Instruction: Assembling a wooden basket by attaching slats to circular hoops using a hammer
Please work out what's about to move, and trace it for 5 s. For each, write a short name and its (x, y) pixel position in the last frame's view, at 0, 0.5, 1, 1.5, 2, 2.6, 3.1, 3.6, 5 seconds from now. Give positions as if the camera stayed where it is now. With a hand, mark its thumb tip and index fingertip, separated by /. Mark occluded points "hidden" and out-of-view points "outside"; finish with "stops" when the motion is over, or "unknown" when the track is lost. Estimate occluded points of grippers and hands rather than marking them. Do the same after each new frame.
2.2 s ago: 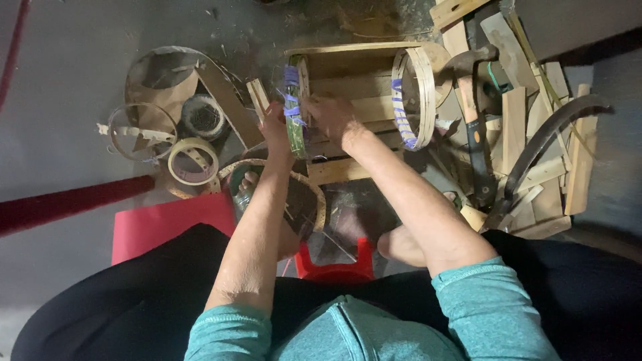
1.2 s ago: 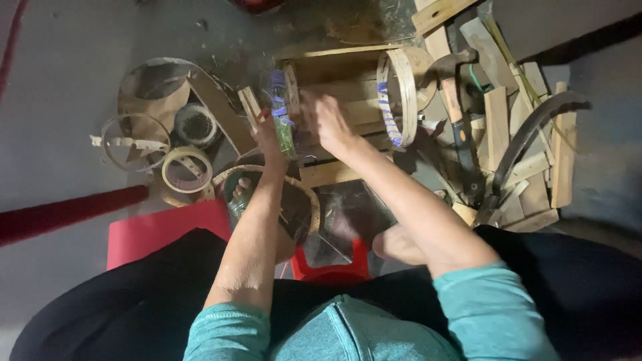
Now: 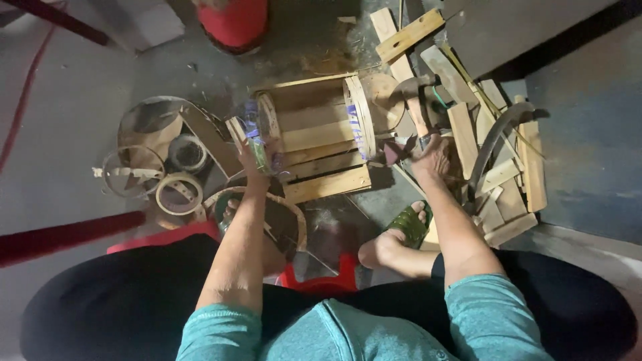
wooden slat basket with hoops: (309, 120) (319, 116) (325, 115) (326, 116) (328, 115) (326, 113) (326, 114) (326, 111) (323, 116)
claw hammer: (425, 138) (440, 128) (331, 198) (316, 192) (315, 194) (319, 188) stops
left hand: (247, 129)/(246, 138) (250, 134)/(249, 132) (260, 146)/(260, 143) (271, 139)/(267, 142) (257, 133)/(258, 135) (265, 134)/(263, 134) (267, 135)/(270, 133) (263, 153)/(267, 143) (268, 161)/(261, 150)
right hand: (411, 149)/(432, 137) (424, 140)/(424, 138) (334, 197)/(330, 202) (320, 189)/(317, 199) (323, 188)/(314, 199) (326, 182)/(317, 194) (330, 183)/(319, 196) (326, 182)/(319, 197) (318, 191)/(325, 201)

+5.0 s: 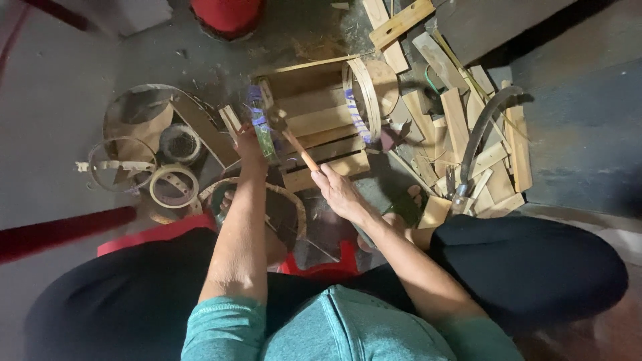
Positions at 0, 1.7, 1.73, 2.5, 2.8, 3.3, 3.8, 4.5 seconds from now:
wooden slat basket with hoops: (312, 102) (310, 98) (310, 98) (303, 94) (296, 73) (301, 85) (307, 97) (300, 101)
claw hammer: (316, 170) (317, 168) (318, 167) (375, 145) (391, 140) (336, 167) (318, 175) (319, 176)
left hand: (258, 150)/(250, 138) (234, 150)/(239, 140) (232, 151)/(239, 139) (268, 123)/(256, 121) (252, 132)/(250, 123) (248, 131)/(250, 135) (245, 133)/(253, 129) (245, 147)/(253, 146)
right hand: (314, 174)/(321, 184) (318, 176)/(321, 184) (318, 175)/(321, 184) (373, 162)/(358, 158) (390, 154)/(370, 154) (339, 172)/(330, 177) (319, 183)/(319, 191) (319, 181)/(319, 187)

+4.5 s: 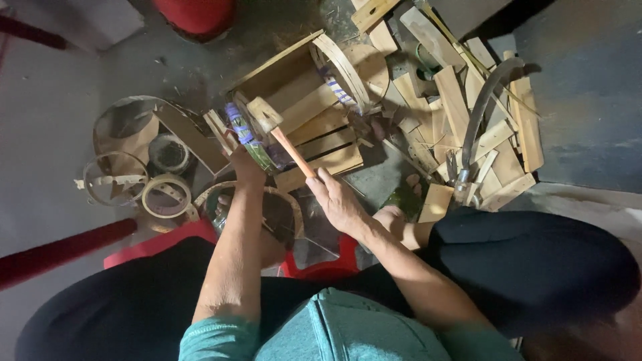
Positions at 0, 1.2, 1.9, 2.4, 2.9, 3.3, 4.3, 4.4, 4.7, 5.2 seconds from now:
wooden slat basket with hoops: (294, 94) (278, 83) (271, 78) (291, 45) (383, 44) (532, 185) (484, 222) (455, 188) (317, 82) (279, 90)
claw hammer: (310, 174) (411, 114) (382, 139) stops
left hand: (243, 147)/(252, 145) (265, 153)/(253, 158) (259, 156)/(249, 161) (271, 119)/(269, 104) (289, 116)/(298, 108) (337, 214)/(317, 182) (345, 235)/(316, 208) (324, 197)/(302, 167) (255, 125)/(254, 121) (235, 127)/(237, 134)
right hand: (309, 181)/(312, 186) (398, 116)/(401, 122) (307, 117)/(321, 119) (309, 92)/(311, 89) (374, 108)/(397, 69) (387, 158)/(397, 124) (347, 151)/(351, 126) (349, 140)/(353, 118) (292, 107)/(300, 97) (282, 117)/(291, 109)

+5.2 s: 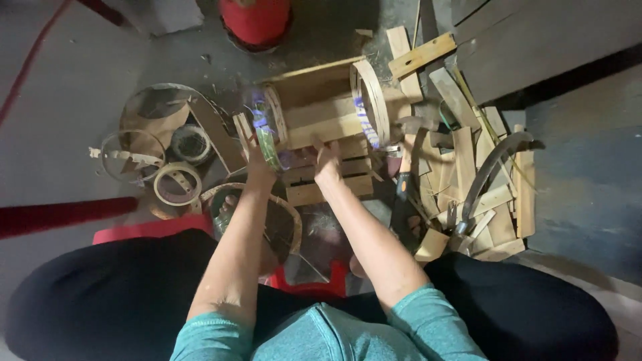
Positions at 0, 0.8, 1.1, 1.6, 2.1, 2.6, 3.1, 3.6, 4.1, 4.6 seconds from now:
wooden slat basket with hoops: (317, 108) (326, 124) (318, 124) (323, 131) (323, 131) (320, 130) (322, 129) (321, 128) (322, 127) (322, 115)
claw hammer: (404, 178) (404, 178) (404, 178) (404, 178) (410, 176) (430, 182) (328, 201) (324, 196) (330, 202) (439, 179)
left hand: (269, 132)/(267, 139) (257, 145)/(266, 142) (262, 157)/(269, 156) (274, 157)/(279, 156) (265, 159)/(267, 153) (270, 156)/(276, 154) (270, 160)/(275, 155) (251, 148)/(252, 134) (273, 157)/(276, 155) (274, 155)/(279, 151)
right hand: (313, 133)/(323, 128) (312, 144)/(317, 150) (311, 152)/(316, 159) (388, 171)/(386, 173) (403, 165)/(413, 163) (415, 179)/(405, 172) (324, 198)/(326, 206) (320, 196)/(324, 204) (329, 201)/(327, 206) (438, 166)/(429, 174)

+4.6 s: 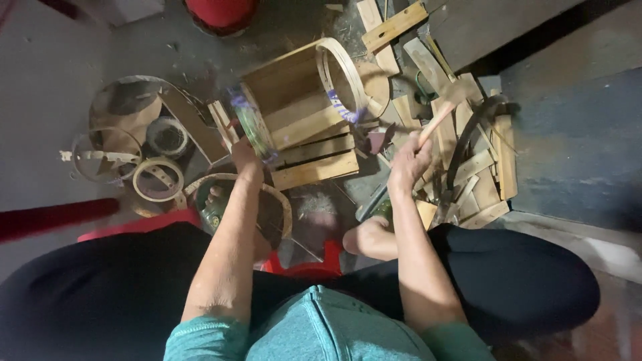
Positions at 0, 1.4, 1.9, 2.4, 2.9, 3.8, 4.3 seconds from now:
wooden slat basket with hoops: (298, 97) (320, 87) (372, 200) (391, 212) (348, 114) (350, 105) (305, 109)
claw hammer: (416, 145) (373, 171) stops
left hand: (254, 142)/(258, 139) (270, 119)/(264, 119) (240, 207)/(246, 169) (252, 243)/(224, 155) (279, 179)/(275, 151) (263, 174)/(252, 118) (185, 170)/(105, 80)
right hand: (415, 134)/(407, 143) (371, 116)/(375, 86) (436, 161)/(437, 138) (430, 172)/(442, 125) (349, 180)/(355, 167) (379, 156)/(379, 156) (340, 168)/(334, 170)

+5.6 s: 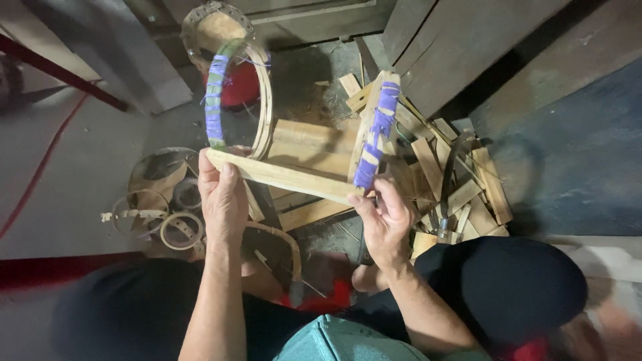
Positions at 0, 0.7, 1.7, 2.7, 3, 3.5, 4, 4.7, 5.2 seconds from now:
wooden slat basket with hoops: (306, 140) (306, 150) (345, 191) (359, 188) (371, 192) (358, 209) (364, 225) (348, 216) (326, 224)
left hand: (229, 163)/(232, 154) (227, 161)/(233, 155) (285, 163)/(275, 153) (299, 183)/(299, 192) (301, 183)/(304, 191) (306, 188)/(309, 176) (321, 204)/(321, 178) (312, 198)/(304, 179) (297, 193)/(303, 180)
right hand: (352, 195)/(361, 184) (347, 206)/(354, 201) (336, 194)/(336, 193) (403, 246)/(390, 203) (469, 225)/(458, 209) (399, 168)/(401, 154) (320, 202)/(325, 185) (315, 199)/(318, 192) (314, 199)/(311, 190)

